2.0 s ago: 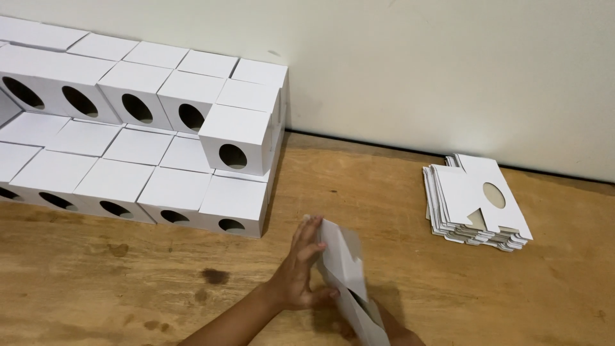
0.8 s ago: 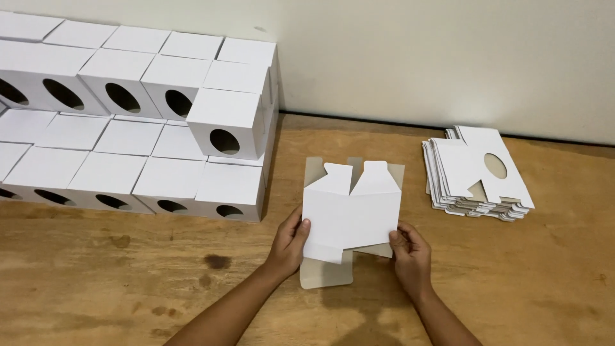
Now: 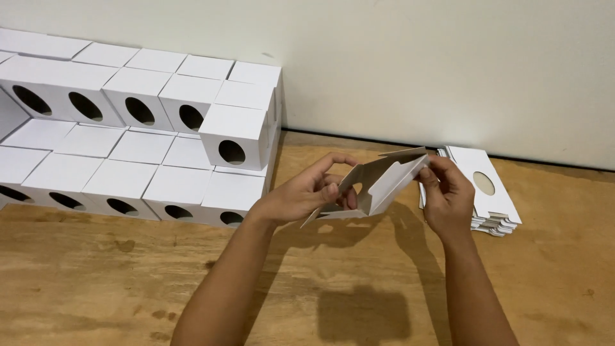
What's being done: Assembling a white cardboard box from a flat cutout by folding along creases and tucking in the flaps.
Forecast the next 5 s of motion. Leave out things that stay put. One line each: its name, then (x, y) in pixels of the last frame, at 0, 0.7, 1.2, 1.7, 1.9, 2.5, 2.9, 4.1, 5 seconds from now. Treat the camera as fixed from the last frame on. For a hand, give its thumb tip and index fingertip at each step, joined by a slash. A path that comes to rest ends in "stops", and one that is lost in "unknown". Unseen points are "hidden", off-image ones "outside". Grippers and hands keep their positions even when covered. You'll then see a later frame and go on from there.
white cardboard box with oval window: (370, 185) (343, 148) (329, 146) (359, 145) (359, 150) (355, 161) (364, 158) (352, 149) (363, 148)
left hand: (338, 187)/(358, 164) (333, 165)/(310, 132) (331, 159)/(312, 136) (358, 175)/(330, 145) (362, 176)/(334, 146) (349, 164)/(322, 142) (352, 175)/(324, 138) (352, 185)/(340, 177) (350, 190)/(339, 167)
right hand: (427, 167)/(422, 159) (360, 196)/(372, 159) (378, 187)/(371, 171) (379, 184)/(393, 171) (365, 194)/(385, 156) (360, 206)/(374, 162) (403, 186)/(389, 185) (366, 201)/(367, 177) (368, 206)/(396, 161)

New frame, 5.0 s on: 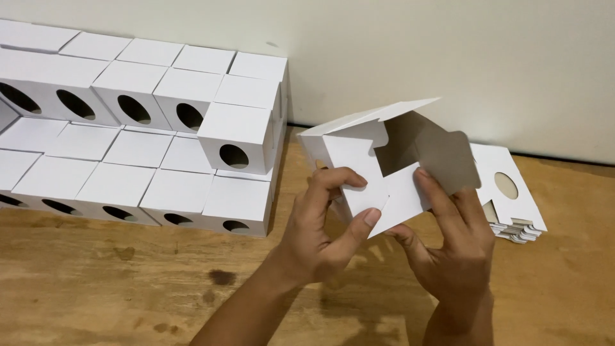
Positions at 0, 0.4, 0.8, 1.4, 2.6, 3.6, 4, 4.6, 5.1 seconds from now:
white cardboard box with oval window: (386, 163) (411, 155) (411, 161) (379, 201) (358, 156) (369, 148) (371, 153) (389, 157) (411, 148)
left hand: (371, 215)/(359, 186) (390, 234)/(392, 195) (336, 196)/(336, 189) (366, 203)/(339, 194) (342, 172)/(310, 138) (380, 227)/(368, 194) (381, 231)/(365, 196) (379, 242)/(354, 194) (387, 221)/(366, 189)
right hand: (390, 229)/(424, 177) (422, 223)/(464, 173) (428, 205)/(462, 179) (397, 221)/(414, 187) (417, 249)/(431, 226) (412, 214)/(446, 199) (411, 218)/(463, 183) (440, 231)/(466, 158) (422, 202)/(464, 170)

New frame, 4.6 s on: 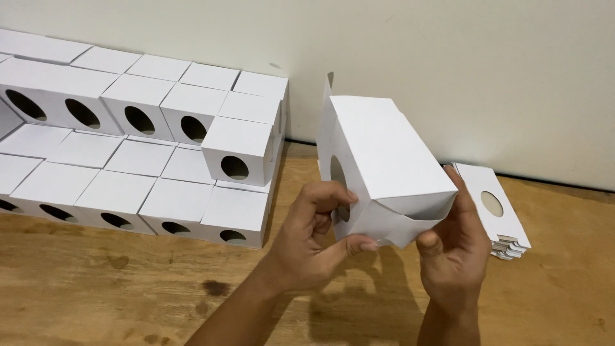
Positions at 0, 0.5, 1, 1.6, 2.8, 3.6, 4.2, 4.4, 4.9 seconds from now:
white cardboard box with oval window: (382, 168) (402, 161) (373, 171) (393, 170) (406, 167) (404, 165) (392, 169) (397, 174) (388, 176)
left hand: (373, 246)/(350, 200) (380, 227)/(361, 197) (372, 215)/(377, 186) (363, 218)/(371, 215) (359, 231)/(361, 212) (347, 219)/(353, 212) (376, 231)/(356, 217) (372, 230)/(356, 228) (377, 244)/(390, 187)
right hand: (429, 236)/(452, 171) (413, 211)/(450, 182) (385, 225)/(397, 203) (416, 227)/(430, 208) (432, 224)/(451, 218) (430, 230)/(453, 218) (420, 216)/(428, 209) (405, 226)/(415, 214) (387, 233)/(385, 229)

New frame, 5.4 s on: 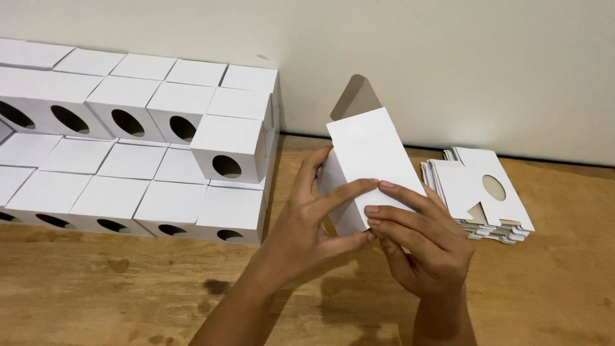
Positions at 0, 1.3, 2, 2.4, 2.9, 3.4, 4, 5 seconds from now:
white cardboard box with oval window: (370, 168) (399, 165) (394, 195) (359, 231) (358, 229) (362, 229) (368, 244) (344, 250)
left hand: (370, 234)/(375, 183) (378, 225)/(368, 172) (383, 231)/(385, 211) (349, 269)/(351, 254) (353, 271)/(356, 264) (354, 276)/(352, 247) (347, 277)/(334, 234) (348, 308)/(316, 224)
right hand: (384, 227)/(373, 223) (411, 211)/(417, 197) (411, 233)/(413, 220) (374, 267)/(374, 255) (377, 265)/(376, 258) (385, 274)/(388, 242) (388, 280)/(409, 241) (359, 292)/(362, 275)

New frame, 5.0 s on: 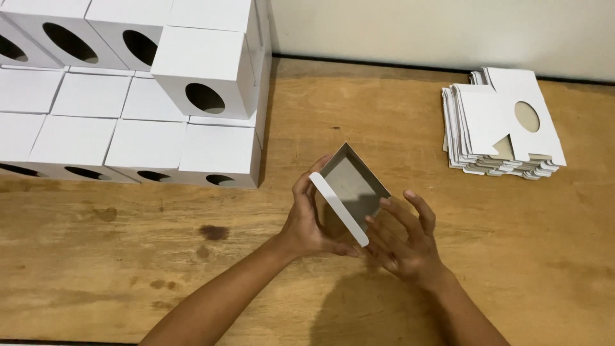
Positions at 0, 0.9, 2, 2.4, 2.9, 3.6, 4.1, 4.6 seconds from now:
white cardboard box with oval window: (350, 194) (352, 205) (350, 225) (355, 217) (364, 197) (358, 193) (359, 192) (352, 193)
left hand: (355, 257)/(317, 167) (355, 256)/(332, 160) (324, 195)/(331, 202) (319, 216)/(309, 186) (352, 236)/(338, 179) (356, 234)/(352, 216) (353, 224)/(346, 228) (354, 222)/(351, 215)
right hand: (366, 236)/(370, 220) (356, 242)/(363, 225) (373, 269)/(369, 229) (372, 257)/(364, 216) (354, 256)/(369, 226) (388, 217)/(378, 219) (398, 220)/(378, 220) (386, 228)/(388, 226)

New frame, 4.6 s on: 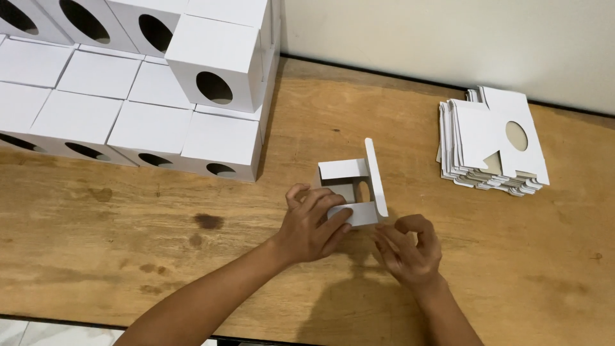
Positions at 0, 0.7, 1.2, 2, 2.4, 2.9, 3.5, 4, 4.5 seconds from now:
white cardboard box with oval window: (350, 192) (352, 200) (355, 219) (358, 210) (356, 216) (357, 220) (357, 222) (356, 224) (356, 217)
left hand: (350, 220)/(348, 213) (321, 196)/(326, 191) (333, 200)/(305, 209) (341, 231)/(321, 207) (341, 237)/(326, 199) (340, 247)/(348, 204) (347, 242)/(330, 195) (343, 248)/(344, 209) (344, 243)/(347, 215)
right hand: (379, 229)/(382, 227) (373, 232)/(382, 210) (378, 237)/(387, 215) (380, 230)/(389, 198) (381, 238)/(386, 203) (383, 243)/(378, 212) (384, 239)/(378, 209) (392, 265)/(398, 228) (362, 241)/(367, 225)

